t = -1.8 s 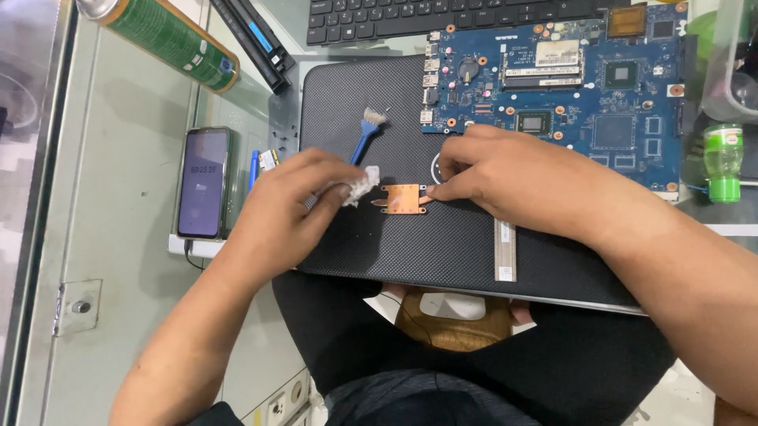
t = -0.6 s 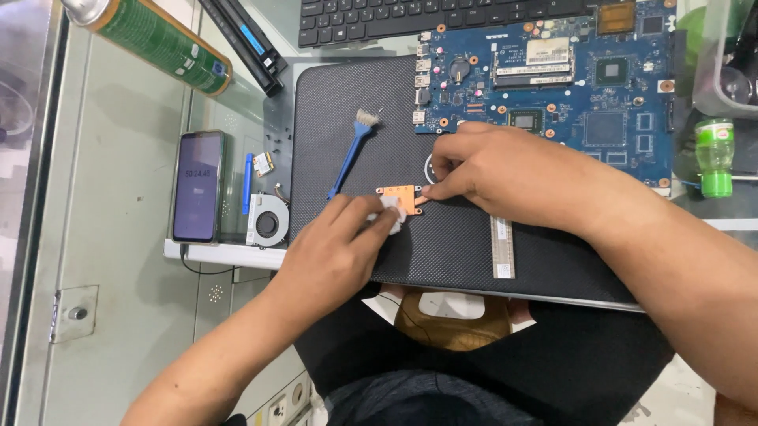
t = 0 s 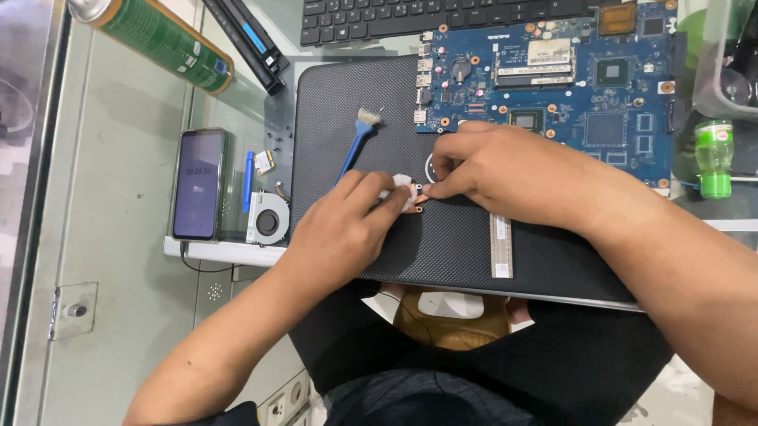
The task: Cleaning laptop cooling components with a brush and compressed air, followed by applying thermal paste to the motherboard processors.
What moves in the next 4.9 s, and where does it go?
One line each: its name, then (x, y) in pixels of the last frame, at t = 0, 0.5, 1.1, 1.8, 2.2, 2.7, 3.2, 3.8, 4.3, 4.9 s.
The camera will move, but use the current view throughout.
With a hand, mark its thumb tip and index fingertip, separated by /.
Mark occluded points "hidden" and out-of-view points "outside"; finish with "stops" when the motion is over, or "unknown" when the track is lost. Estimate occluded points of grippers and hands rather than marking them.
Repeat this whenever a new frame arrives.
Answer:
crumpled white tissue: (403, 191) (400, 211) (403, 203) (363, 222) (339, 215) (405, 193) (401, 182) (391, 185) (405, 186) (390, 187)
copper heatsink with heat pipe: (413, 202) (402, 193) (408, 189) (399, 198) (397, 199) (415, 202) (410, 203) (406, 197) (414, 205) (408, 199)
left hand: (395, 204)/(405, 187) (382, 216)/(402, 207) (388, 211)/(407, 200) (346, 228)/(364, 222) (321, 212)/(314, 197) (389, 211)/(401, 200) (391, 201)/(397, 188) (377, 202)/(391, 197) (395, 203)/(409, 194) (381, 214)/(391, 199)

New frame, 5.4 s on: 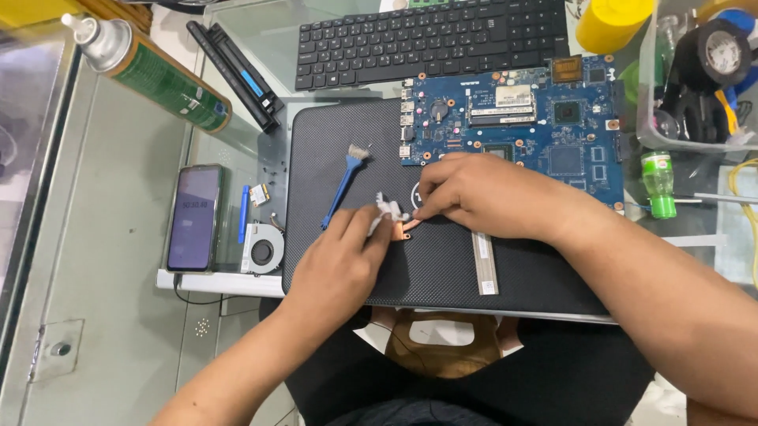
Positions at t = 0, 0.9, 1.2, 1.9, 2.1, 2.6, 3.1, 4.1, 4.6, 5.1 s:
crumpled white tissue: (387, 211) (383, 216) (381, 215) (360, 228) (360, 230) (233, 155) (246, 136) (261, 86) stops
copper heatsink with heat pipe: (399, 231) (400, 226) (399, 227) (393, 226) (396, 225) (396, 223) (394, 225) (390, 227) (419, 233) (498, 156)
left hand: (381, 237)/(384, 214) (371, 247)/(382, 223) (367, 243)/(379, 221) (344, 250)/(364, 233) (343, 245)/(352, 226) (223, 168)/(213, 150) (251, 135)/(229, 145) (403, 342)/(393, 349) (417, 321)/(411, 323) (417, 323)/(410, 325)
right hand: (437, 212)/(418, 220) (437, 209)/(417, 220) (435, 214)/(419, 223) (439, 211)/(419, 220) (440, 212)/(420, 218) (443, 211)/(423, 217) (441, 212)/(421, 212) (461, 266)/(476, 201) (500, 266)/(498, 213) (590, 202)/(602, 156)

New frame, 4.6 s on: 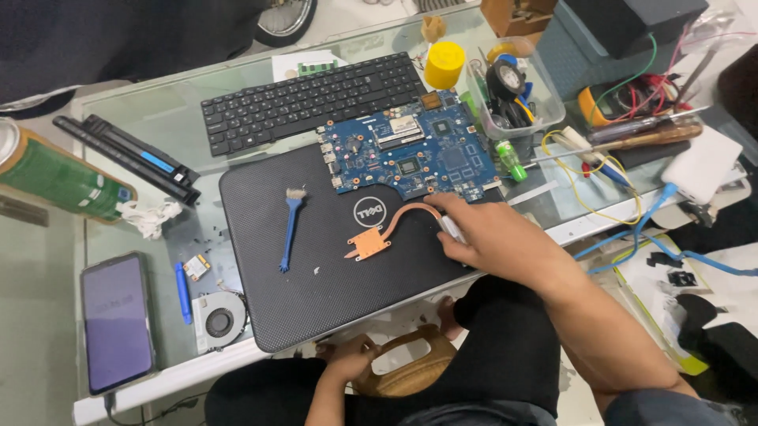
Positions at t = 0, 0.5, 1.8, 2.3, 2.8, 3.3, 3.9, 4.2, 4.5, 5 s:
copper heatsink with heat pipe: (370, 244) (409, 165) stops
silver laptop cooling fan: (218, 321) (218, 321) (218, 321) (218, 321) (218, 321) (226, 258) (361, 46) (364, 71) (374, 74) (391, 45)
left hand: (381, 345)/(374, 352) (381, 347)/(375, 354) (385, 170)/(333, 147) (368, 162)/(318, 141) (228, 265)/(187, 242) (250, 261)/(191, 245) (351, 78)/(352, 1) (358, 96)/(342, 17) (365, 98)/(337, 23) (251, 95)/(242, 104)
right hand: (444, 240)/(427, 202) (482, 175)/(476, 144) (503, 189)/(508, 195) (500, 181)/(510, 187) (532, 196)/(532, 182) (528, 196)/(524, 176) (410, 16)/(372, 1) (394, 92)/(374, 16) (385, 99)/(372, 22) (403, 65)/outside

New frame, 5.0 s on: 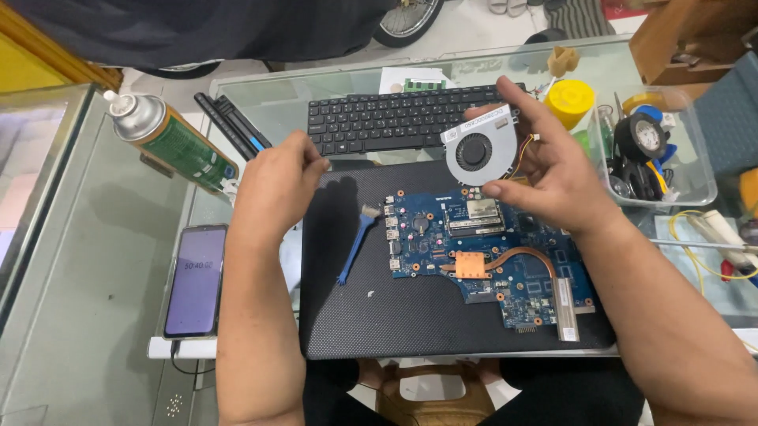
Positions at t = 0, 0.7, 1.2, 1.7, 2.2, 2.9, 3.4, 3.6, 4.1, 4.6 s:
silver laptop cooling fan: (480, 148) (456, 160) (452, 169) (455, 186) (458, 176) (467, 187) (469, 164) (470, 159) (471, 190) (469, 186)
small blue brush: (356, 245) (346, 215) (352, 167) (390, 184) (389, 172) (424, 191) (424, 210) (387, 180) (411, 200) (406, 189)
left hand: (319, 163)/(309, 171) (337, 236)/(343, 207) (359, 197)/(371, 154) (410, 179)/(422, 177) (395, 160)/(412, 173) (441, 189)/(457, 182) (434, 209)/(458, 205) (397, 176)/(418, 162) (426, 192)/(447, 186) (424, 180)/(444, 173)
right hand: (485, 188)/(500, 83) (507, 196)/(487, 102) (497, 212)/(471, 125) (488, 217)/(464, 131) (467, 203)/(464, 134) (465, 210)/(466, 148) (475, 190)/(477, 118) (474, 201)/(492, 115) (486, 230)/(481, 136) (488, 226)/(481, 136)

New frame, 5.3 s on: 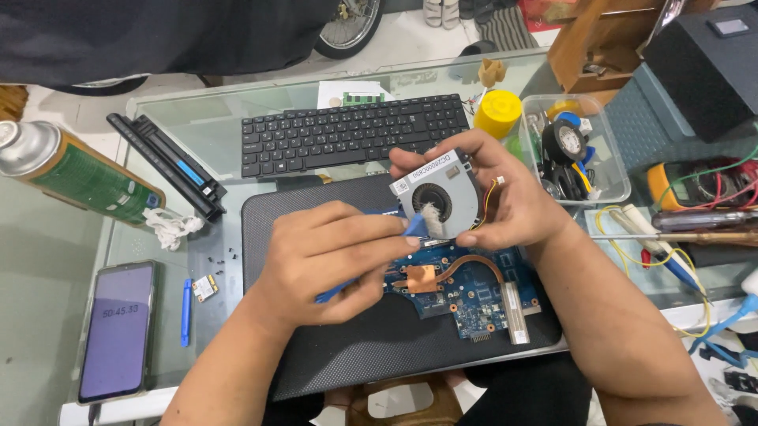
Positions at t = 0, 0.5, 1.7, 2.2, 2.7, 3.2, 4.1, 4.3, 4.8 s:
silver laptop cooling fan: (436, 198) (428, 199) (419, 214) (435, 182) (450, 175) (488, 181) (437, 242) (438, 240) (432, 246)
small blue brush: (377, 256) (376, 253) (358, 255) (295, 261) (326, 279) stops
green and orange spray can: (80, 175) (80, 175) (80, 175) (80, 175) (79, 181) (85, 260) (407, 382) (404, 382) (416, 386)
left hand: (382, 251)/(413, 246) (385, 231)/(399, 231) (382, 237)/(404, 235) (322, 266)/(319, 226) (101, 149)/outside (9, 269)/outside (425, 362)/(394, 273) (421, 362)/(390, 274) (433, 364)/(406, 271)
right hand: (466, 243)/(436, 160) (440, 240)/(435, 167) (436, 262)/(423, 184) (455, 223)/(431, 143) (483, 204)/(434, 130) (536, 159)/(425, 159) (473, 281)/(426, 204) (472, 278)/(428, 202) (462, 284)/(423, 212)

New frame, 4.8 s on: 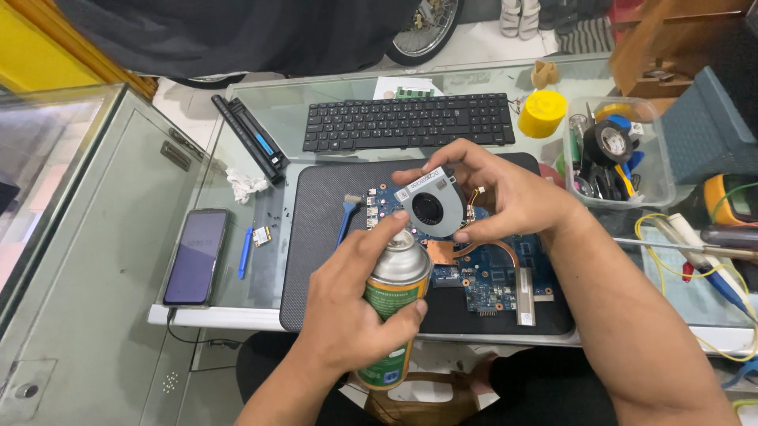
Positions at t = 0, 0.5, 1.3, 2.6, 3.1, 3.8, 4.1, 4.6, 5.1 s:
silver laptop cooling fan: (431, 205) (430, 207) (432, 193) (441, 216) (436, 219) (439, 219) (437, 205) (435, 202) (436, 196)
green and orange spray can: (393, 305) (386, 302) (380, 312) (396, 320) (416, 309) (388, 325) (231, 250) (164, 123) (196, 130)
left hand: (418, 304)/(403, 218) (410, 299)/(393, 215) (401, 304)/(379, 220) (426, 324)/(418, 246) (446, 316)/(441, 235) (417, 327)/(412, 249) (257, 231)/(90, 172) (180, 99)/(110, 84) (215, 110)/(133, 99)
right hand: (453, 240)/(427, 175) (452, 241)/(423, 178) (451, 221)/(424, 165) (476, 218)/(460, 198) (468, 223)/(454, 202) (469, 222)/(456, 203) (460, 207)/(451, 195) (457, 204)/(450, 191) (446, 196)/(443, 179)

